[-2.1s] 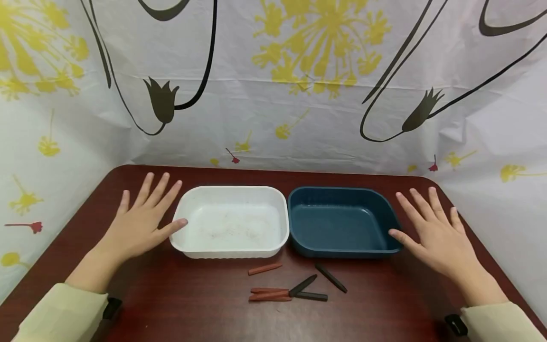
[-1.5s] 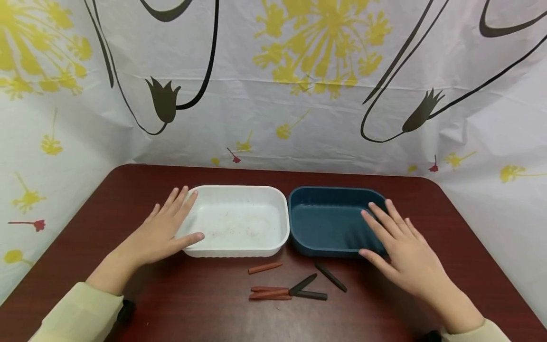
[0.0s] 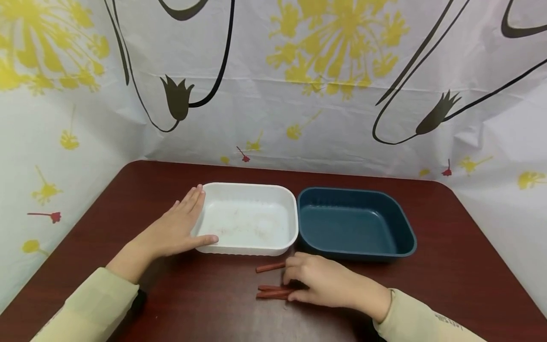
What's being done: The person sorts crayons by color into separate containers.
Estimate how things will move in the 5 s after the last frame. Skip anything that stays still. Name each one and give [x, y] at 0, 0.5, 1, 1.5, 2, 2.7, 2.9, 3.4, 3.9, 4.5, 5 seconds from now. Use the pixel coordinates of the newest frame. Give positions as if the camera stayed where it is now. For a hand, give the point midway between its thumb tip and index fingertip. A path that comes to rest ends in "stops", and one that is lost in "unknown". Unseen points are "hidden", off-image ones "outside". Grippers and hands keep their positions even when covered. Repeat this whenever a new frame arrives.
red crayon: [274, 294] [274, 294] [274, 272] [262, 239] [257, 223] stops
right hand: [291, 294] [292, 293] [288, 273] [279, 241] [273, 225] [279, 223] [284, 227] [296, 252] [288, 286] [287, 291] [288, 284]

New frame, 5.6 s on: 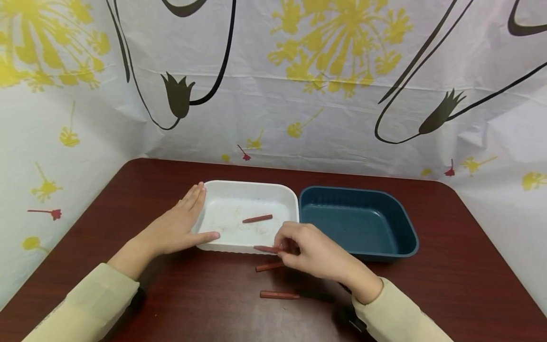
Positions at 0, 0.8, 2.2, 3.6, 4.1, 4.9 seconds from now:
red crayon: [269, 250] [259, 226] [258, 235] stops
red crayon: [279, 295] [279, 295] [279, 295] [271, 284] [268, 263] [259, 230]
right hand: [282, 255] [272, 226] [282, 280] [283, 286] [278, 267] [269, 233]

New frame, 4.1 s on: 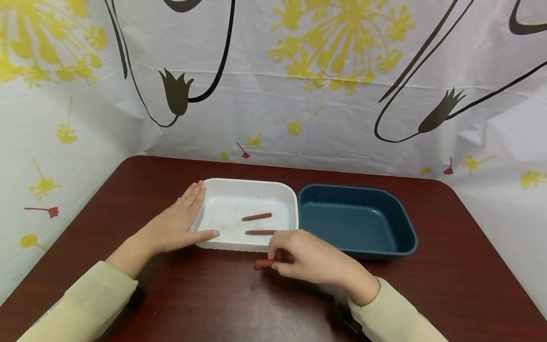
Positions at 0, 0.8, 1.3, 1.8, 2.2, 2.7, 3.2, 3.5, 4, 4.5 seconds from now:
red crayon: [268, 262] [259, 229] [263, 234] stops
red crayon: [262, 267] [262, 267] [262, 267] [262, 267] [262, 267] [268, 263] [273, 272] [272, 281] [277, 281] [276, 247]
right hand: [278, 266] [269, 232] [270, 220] [283, 234] [288, 253] [284, 268] [284, 276] [288, 280] [290, 280] [289, 250]

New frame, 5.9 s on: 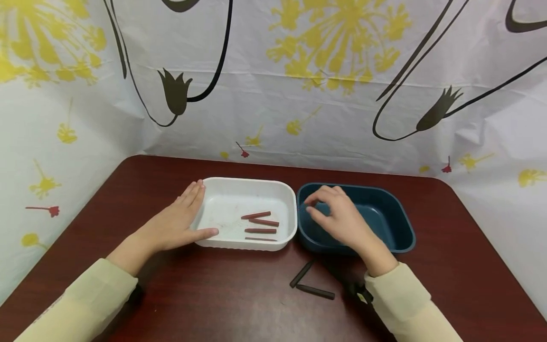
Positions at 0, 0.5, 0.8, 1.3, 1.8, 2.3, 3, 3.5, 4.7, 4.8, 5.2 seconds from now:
black crayon: [315, 292] [315, 292] [315, 292] [315, 292] [315, 292] [315, 292] [315, 292] [315, 292] [323, 297] [323, 297] [332, 278]
right hand: [310, 208] [352, 204] [372, 204] [389, 206] [391, 217] stops

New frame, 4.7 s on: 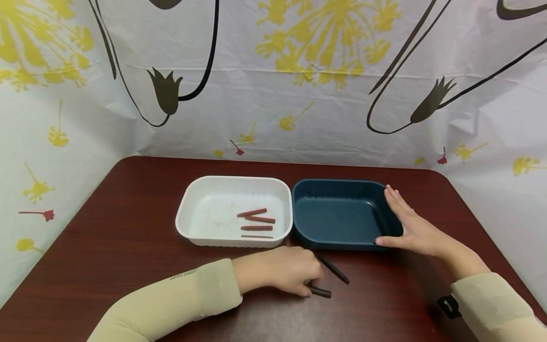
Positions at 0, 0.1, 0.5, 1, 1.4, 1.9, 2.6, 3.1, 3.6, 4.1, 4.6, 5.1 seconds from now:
black crayon: [319, 292] [319, 292] [328, 273] [329, 225] [326, 217] [320, 229] stops
black crayon: [333, 269] [333, 269] [333, 269] [333, 269] [333, 269] [333, 269] [340, 275] [342, 279] [334, 282] [339, 278] [338, 239] [334, 216]
left hand: [316, 293] [315, 292] [324, 275] [331, 229] [327, 220] [336, 232] [344, 281] [346, 284] [335, 284] [341, 279] [345, 243] [341, 220]

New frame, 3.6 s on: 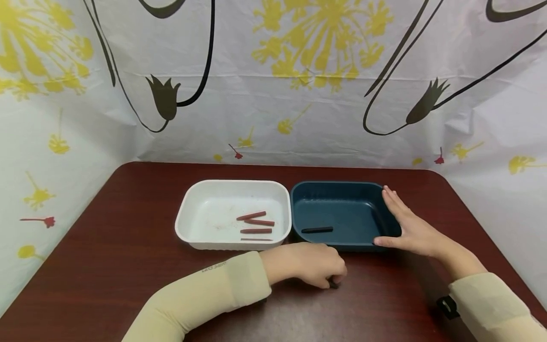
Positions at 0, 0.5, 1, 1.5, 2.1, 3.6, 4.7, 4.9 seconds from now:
black crayon: [333, 283] [338, 279] [336, 240] [333, 218] [328, 215] [322, 212] stops
left hand: [334, 285] [340, 280] [343, 244] [339, 221] [336, 223] [299, 277] stops

